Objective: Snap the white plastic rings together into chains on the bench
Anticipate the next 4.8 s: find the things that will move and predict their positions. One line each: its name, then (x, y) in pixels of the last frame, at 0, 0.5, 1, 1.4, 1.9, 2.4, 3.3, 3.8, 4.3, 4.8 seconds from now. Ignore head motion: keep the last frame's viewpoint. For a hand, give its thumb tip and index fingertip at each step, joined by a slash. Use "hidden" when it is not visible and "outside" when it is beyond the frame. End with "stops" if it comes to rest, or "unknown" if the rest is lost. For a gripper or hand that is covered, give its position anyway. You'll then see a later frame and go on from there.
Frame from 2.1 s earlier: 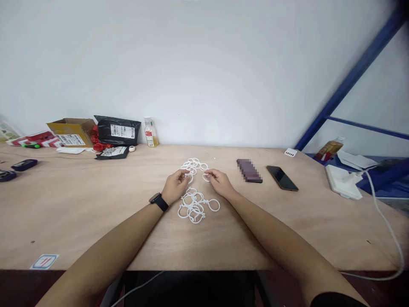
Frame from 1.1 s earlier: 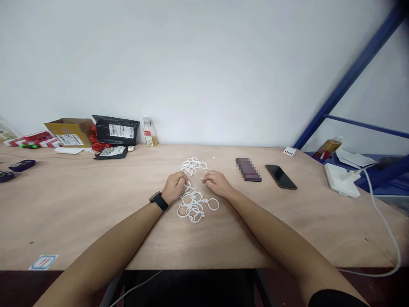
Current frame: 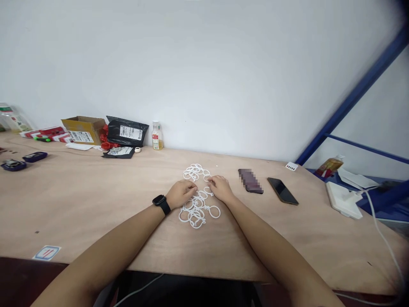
white plastic ring: (206, 173) (206, 173) (206, 173) (212, 177) (214, 179) (214, 179) (210, 188) (205, 189) (205, 191) hidden
left hand: (196, 188)/(197, 191) (196, 187)/(201, 178) (196, 184)/(197, 183) (193, 184)/(197, 181) (192, 186)/(193, 186) (189, 184)/(194, 181) (189, 187)/(193, 192) (189, 186)/(192, 191) (190, 188)/(195, 190) (195, 184)/(195, 181)
right hand: (210, 183)/(207, 180) (202, 185)/(198, 182) (207, 177)/(206, 173) (210, 180)/(211, 173) (214, 180)/(212, 179) (213, 178)/(211, 176) (211, 185)/(207, 187) (209, 187)/(201, 184) (210, 187)/(202, 186) (207, 186)/(199, 181)

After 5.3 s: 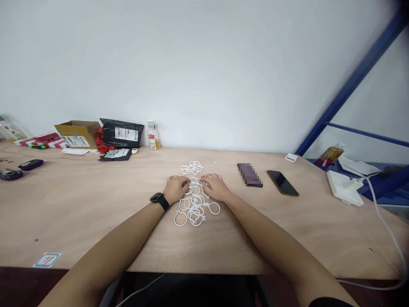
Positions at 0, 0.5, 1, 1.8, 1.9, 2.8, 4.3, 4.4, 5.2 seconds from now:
white plastic ring: (194, 181) (195, 180) (195, 180) (195, 180) (195, 180) (200, 178) (202, 178) hidden hidden
right hand: (204, 186)/(198, 181) (203, 186)/(201, 184) (207, 177)/(204, 174) (203, 186)/(200, 179) (200, 187)/(199, 182) (207, 180)/(201, 177) (204, 175)/(200, 168) (201, 176)/(198, 169) (197, 179)/(194, 171)

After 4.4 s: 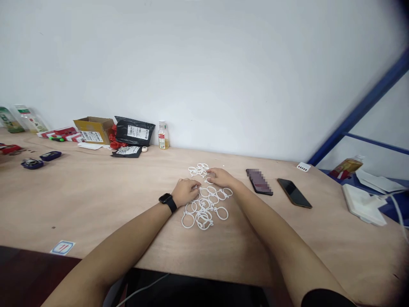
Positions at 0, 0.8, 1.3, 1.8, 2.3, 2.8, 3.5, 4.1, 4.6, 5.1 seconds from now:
white plastic ring: hidden (202, 182) (201, 180) (201, 184) (197, 187) (197, 187) (197, 188) (197, 188) hidden hidden
white plastic ring: (210, 175) (206, 178) (215, 177) (215, 177) (214, 176) (215, 179) (218, 179) (218, 180) (214, 184) (211, 187)
left hand: (198, 188)/(202, 186) (205, 187)/(207, 183) (200, 182)/(201, 182) (202, 183)/(200, 182) (196, 179)/(199, 177) (193, 181)/(200, 178) (193, 183)/(200, 184) (193, 185)/(200, 182) (197, 180)/(198, 175) (194, 179)/(194, 175)
right hand: (209, 179)/(206, 172) (206, 182)/(203, 174) (218, 177)/(212, 175) (216, 178)/(213, 172) (213, 177)/(214, 178) (217, 178)/(215, 171) (221, 176)/(218, 172) (221, 177)/(219, 175) (216, 181)/(212, 180) (215, 183)/(211, 183)

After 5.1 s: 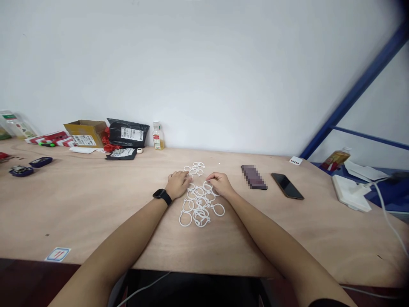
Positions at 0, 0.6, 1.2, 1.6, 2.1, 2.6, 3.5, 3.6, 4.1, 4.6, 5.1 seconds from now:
white plastic ring: hidden hidden (191, 178) (192, 178) (191, 179) (187, 178) (184, 173) (184, 173) (186, 175) (185, 176) (185, 171)
left hand: (191, 178)/(190, 173) (187, 180)/(187, 180) (191, 181)/(190, 182) (192, 175)/(193, 179) (191, 174)/(191, 177) (189, 170)/(187, 172) (184, 172)/(186, 170) (184, 172)/(187, 170) (183, 175)/(189, 173) (181, 175)/(189, 177) (183, 175)/(190, 174)
right hand: (211, 180)/(207, 181) (210, 185)/(204, 186) (204, 186)/(200, 187) (202, 184)/(199, 174) (209, 180)/(200, 174) (207, 179)/(203, 178) (207, 177)/(202, 176) (208, 177)/(204, 175) (208, 179)/(204, 179) (210, 181)/(205, 181) (210, 182)/(206, 184)

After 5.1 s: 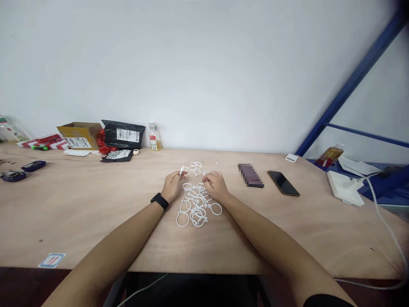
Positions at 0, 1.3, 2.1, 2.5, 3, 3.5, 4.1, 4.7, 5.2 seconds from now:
white plastic ring: (182, 171) (187, 175) (187, 175) (186, 177) (188, 178) (187, 179) (191, 182) hidden hidden
left hand: (180, 175)/(187, 174) (189, 177)/(189, 172) (188, 176)/(189, 173) (186, 177)/(189, 175) (189, 179)/(191, 177) (186, 178)/(187, 177) (187, 184)/(191, 185) (190, 184)/(193, 178) (191, 181)/(190, 176)
right hand: (207, 181)/(204, 184) (207, 181)/(200, 181) (206, 182)/(200, 181) (206, 182)/(200, 181) (206, 182)/(200, 181) (206, 182)/(200, 180) (203, 178)/(198, 177) (191, 174)/(185, 172) (198, 173)/(197, 173)

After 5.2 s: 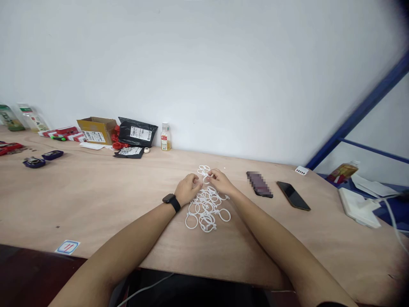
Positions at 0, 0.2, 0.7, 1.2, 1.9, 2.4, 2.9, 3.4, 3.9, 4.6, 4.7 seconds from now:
white plastic ring: (207, 178) (209, 184) (223, 186) (231, 192) (229, 194) stops
white plastic ring: (200, 177) (203, 180) (202, 185) (197, 186) (196, 183) (198, 179) (199, 181) (196, 179) stops
right hand: (207, 177)/(206, 177) (209, 185)/(208, 185) (222, 184)/(220, 179) (231, 188)/(230, 185) (229, 190)/(228, 187) (228, 190)/(229, 187) (229, 189)/(227, 188) (228, 189)/(227, 189) (231, 189)/(227, 189) (233, 191)/(228, 190) (233, 191)/(228, 190)

